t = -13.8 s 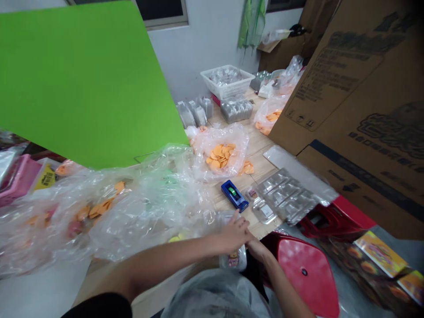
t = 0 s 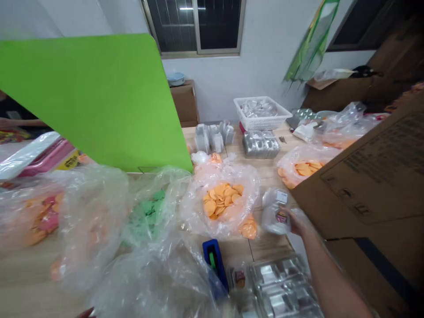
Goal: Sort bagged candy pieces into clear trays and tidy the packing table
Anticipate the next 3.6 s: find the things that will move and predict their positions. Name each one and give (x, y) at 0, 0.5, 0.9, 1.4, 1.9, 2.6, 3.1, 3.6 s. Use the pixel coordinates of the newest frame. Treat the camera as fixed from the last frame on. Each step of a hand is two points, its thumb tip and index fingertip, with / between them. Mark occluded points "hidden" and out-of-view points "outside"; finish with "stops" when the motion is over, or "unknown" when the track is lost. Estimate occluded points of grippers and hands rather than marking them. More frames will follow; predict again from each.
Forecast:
large clear plastic bag: (161, 284) (161, 284) (161, 284) (161, 284) outside outside outside outside
right hand: (279, 207)/(275, 213) (278, 199)/(272, 202) (294, 208)/(299, 196) outside/(232, 296) outside outside unknown

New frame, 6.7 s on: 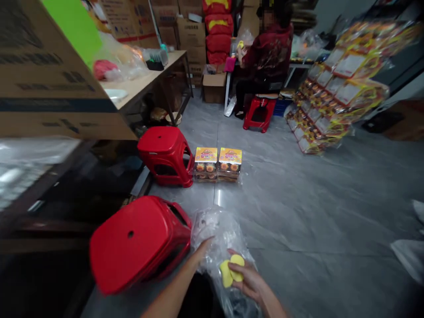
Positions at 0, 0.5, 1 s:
yellow chip-shaped pieces: (232, 269) (213, 231) hidden
right hand: (229, 266)/(229, 251) (212, 226)/(216, 223) unknown

